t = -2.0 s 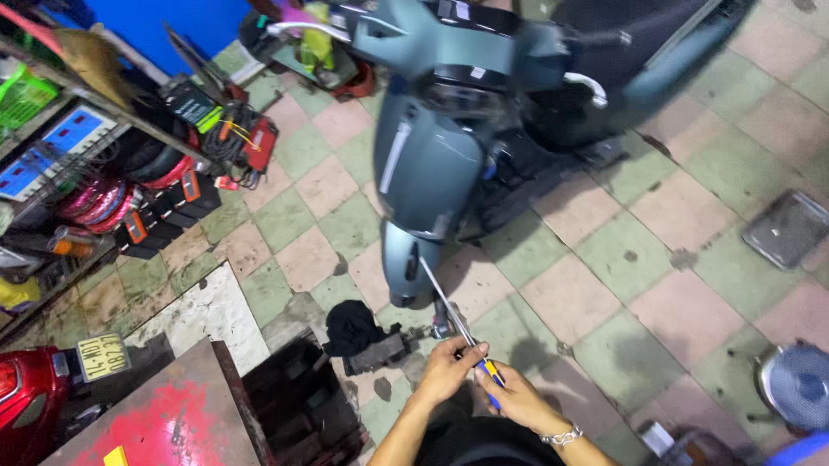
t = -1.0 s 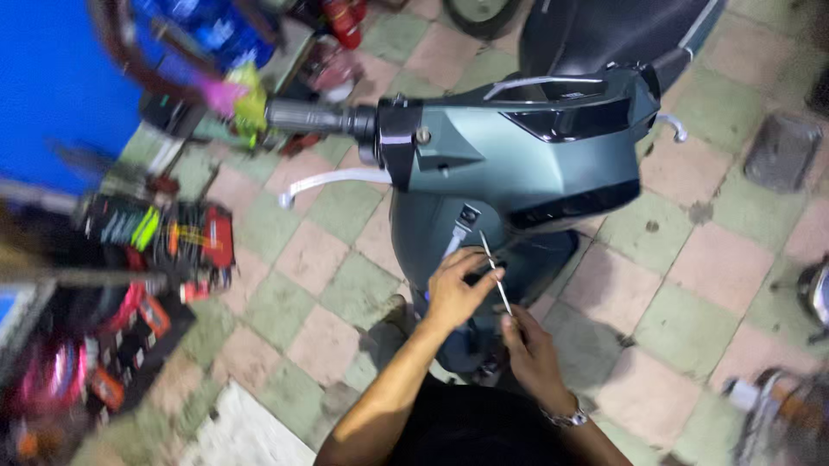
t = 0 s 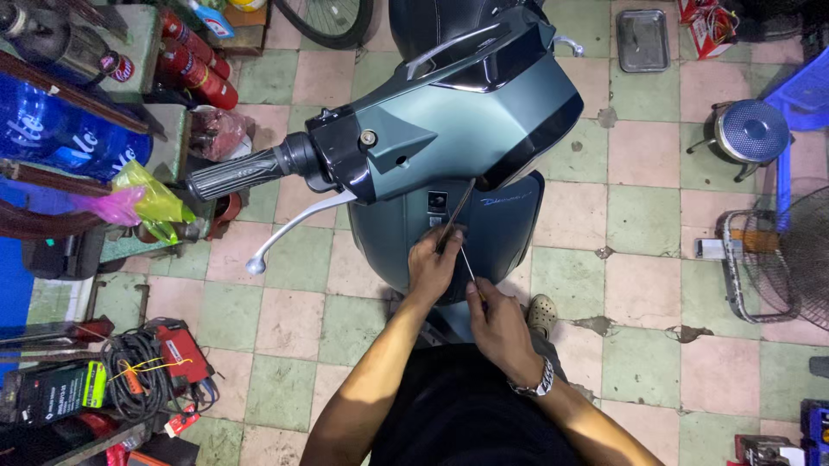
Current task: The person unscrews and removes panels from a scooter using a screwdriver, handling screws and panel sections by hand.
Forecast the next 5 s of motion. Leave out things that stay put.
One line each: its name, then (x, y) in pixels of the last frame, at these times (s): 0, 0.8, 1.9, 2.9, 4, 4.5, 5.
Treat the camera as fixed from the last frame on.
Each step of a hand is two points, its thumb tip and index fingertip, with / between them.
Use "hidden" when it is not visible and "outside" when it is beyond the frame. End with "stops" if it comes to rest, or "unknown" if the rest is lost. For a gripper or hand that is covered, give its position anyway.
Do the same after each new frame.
blue-handled screwdriver: (449, 224) (443, 224) (429, 231) (576, 300) (531, 356) (506, 341) (504, 339)
small yellow-handled screwdriver: (470, 273) (485, 233) (466, 230) (482, 186) hidden hidden hidden
small square emblem badge: (438, 201) (438, 201) (425, 223) hidden hidden hidden hidden
left hand: (458, 233)/(459, 229) (454, 217)/(457, 230) (436, 221)/(420, 214) (585, 312)/(582, 320) (512, 301)/(516, 302) (498, 274)/(497, 268) (495, 272)/(497, 266)
right hand: (471, 290)/(472, 287) (490, 239)/(498, 246) (462, 241)/(476, 243) (475, 195)/(484, 200) (550, 399)/(542, 390) (514, 393)/(508, 384) (510, 389)/(499, 383)

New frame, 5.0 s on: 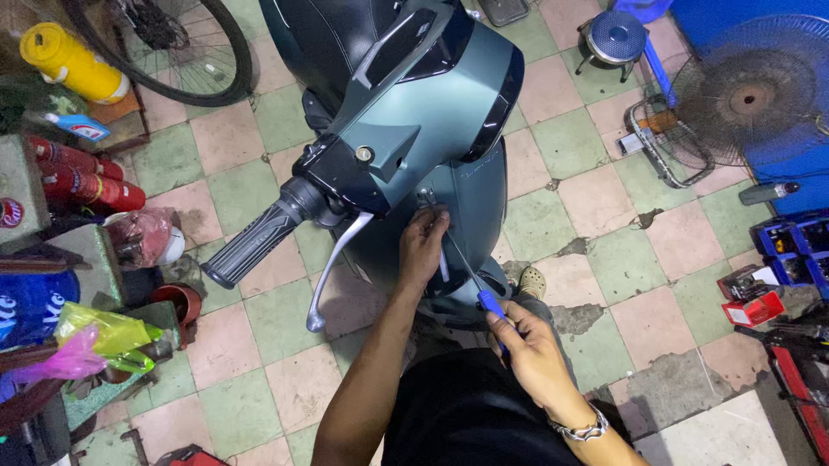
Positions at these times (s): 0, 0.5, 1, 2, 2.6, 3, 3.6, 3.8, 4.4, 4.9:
blue-handled screwdriver: (473, 274) (466, 285) (449, 276) (453, 275) (453, 277) (445, 280) (443, 287) (442, 284) (449, 280) (437, 278)
left hand: (444, 215)/(446, 211) (432, 218)/(438, 222) (415, 208)/(424, 204) (426, 204)/(435, 201) (417, 206)/(426, 204) (408, 217)/(414, 211) (407, 218)/(417, 233) (404, 223)/(417, 234) (411, 218)/(424, 233) (406, 220)/(416, 232)
right hand: (492, 317)/(480, 317) (496, 307)/(484, 319) (472, 310)/(458, 320) (477, 311)/(459, 315) (478, 313)/(465, 322) (474, 318)/(457, 318) (463, 331)/(450, 324) (455, 343)/(446, 329) (476, 343)/(486, 337) (450, 336)/(447, 320)

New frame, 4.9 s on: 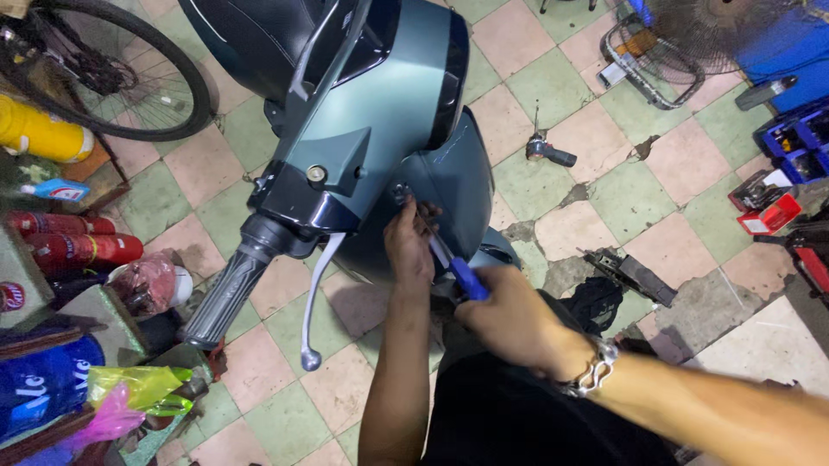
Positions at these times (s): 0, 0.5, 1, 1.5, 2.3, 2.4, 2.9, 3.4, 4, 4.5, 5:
blue-handled screwdriver: (446, 254) (451, 221) (460, 236) (480, 252) (483, 241) (483, 244) (501, 241) (493, 244) (490, 256) (567, 251) (636, 201)
left hand: (409, 199)/(421, 209) (421, 211)/(429, 216) (445, 238)/(456, 217) (494, 305)/(513, 263) (527, 289)/(493, 285) (494, 295)/(473, 294) (561, 306)/(543, 280) (558, 307)/(543, 282) (455, 160)/(457, 176) (464, 148)/(451, 158) (555, 191)/(568, 194)
right hand: (462, 312)/(458, 296) (484, 279)/(479, 243) (516, 254)/(501, 190) (461, 207)/(452, 220) (462, 203)/(456, 212) (469, 201)/(454, 212) (466, 201)/(469, 215) (462, 203)/(464, 211) (473, 208)/(467, 217) (541, 222)/(539, 230) (615, 184)/(614, 196)

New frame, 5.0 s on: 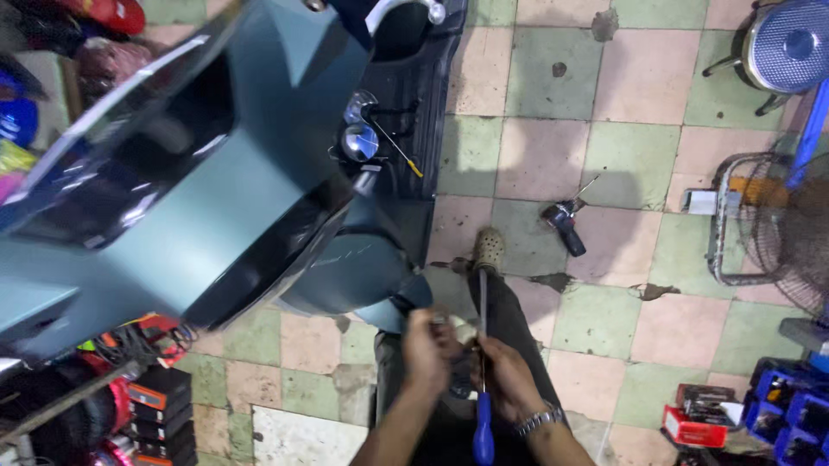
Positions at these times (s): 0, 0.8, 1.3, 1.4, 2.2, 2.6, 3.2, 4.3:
blue-handled screwdriver: (483, 369) (497, 341) (330, 303) (310, 307) (300, 274) (302, 258) (353, 279) (359, 301)
teal cover panel with silver stripe: hidden hidden (313, 247) (313, 247) (259, 288) (266, 277) (243, 278) (262, 324)
left hand: (422, 306)/(433, 316) (460, 256)/(463, 259) (310, 270)/(321, 267) (305, 269)/(319, 263) (286, 287)/(306, 273) (279, 262)/(293, 250) (208, 229)/(218, 240) (271, 265)/(287, 268)
right hand: (480, 337)/(471, 348) (489, 349)/(489, 377) (333, 327)/(348, 331) (315, 335)/(330, 334) (279, 290)/(293, 266) (294, 281)/(320, 280) (320, 292)/(317, 278) (319, 310)/(314, 312)

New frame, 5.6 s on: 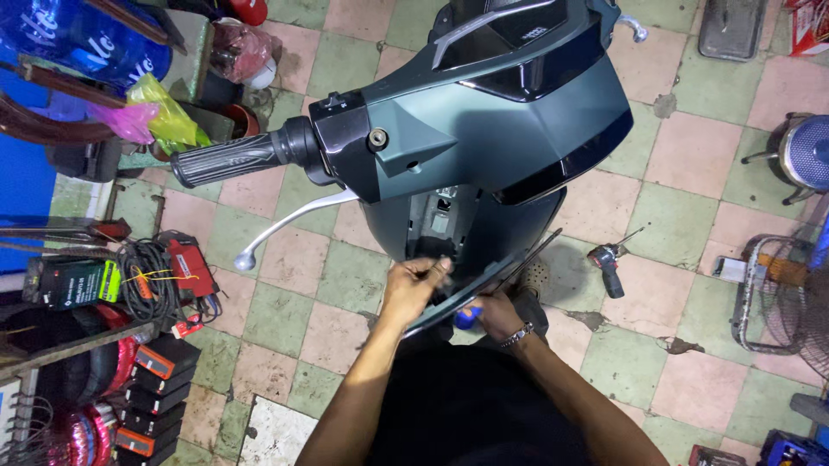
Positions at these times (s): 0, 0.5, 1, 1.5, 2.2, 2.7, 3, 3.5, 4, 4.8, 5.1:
blue-handled screwdriver: (508, 280) (616, 247) (611, 287) (577, 292) (480, 301) (466, 288) (464, 284) (457, 289) (458, 274) (462, 277) (465, 271)
teal cover panel with silver stripe: (466, 293) (571, 241) (500, 112) (492, 105) hidden hidden hidden hidden hidden hidden hidden
left hand: (448, 263)/(448, 273) (550, 286)/(540, 267) (517, 136)/(502, 132) (542, 179)/(538, 181) (470, 248)/(466, 244) (468, 236)/(463, 230) (468, 235)/(465, 230) (465, 234)/(466, 232) (466, 263)/(464, 277) (470, 256)/(468, 274) (468, 246)/(469, 261)
right hand: (469, 298)/(466, 286) (591, 263)/(587, 261) (607, 300)/(606, 295) (586, 313)/(587, 304) (483, 349)/(498, 316) (455, 330)/(471, 302) (452, 328)/(467, 302) (451, 328)/(447, 328) (441, 324)/(449, 319) (445, 328)/(459, 320) (443, 331)/(452, 318)

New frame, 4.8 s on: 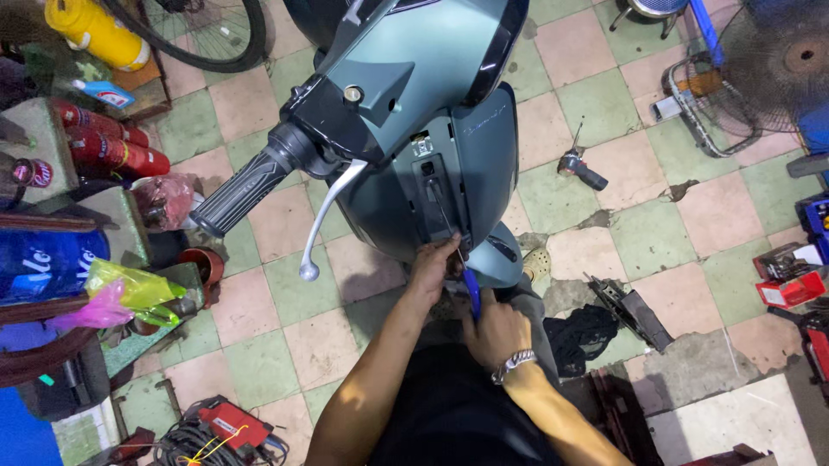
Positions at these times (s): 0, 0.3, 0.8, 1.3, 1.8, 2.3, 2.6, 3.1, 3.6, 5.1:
blue-handled screwdriver: (459, 254) (459, 246) (458, 244) (458, 250) (465, 267) (468, 270) (469, 273) (467, 274) (473, 277) (562, 311)
left hand: (458, 234)/(463, 251) (452, 225)/(459, 238) (446, 220)/(452, 231) (448, 222)/(454, 232) (458, 232)/(457, 236) (461, 232)/(458, 234) (468, 232)/(462, 235) (465, 228)/(461, 228) (455, 219)/(460, 217) (428, 187)/(425, 189)
right hand: (463, 305)/(472, 294) (462, 306)/(465, 293) (465, 300)/(461, 284) (466, 286)/(470, 280) (463, 258)/(454, 265) (469, 263)/(460, 268) (467, 268)/(463, 270) (467, 265)/(464, 268) (467, 266)/(466, 267) (557, 322)/(559, 328)

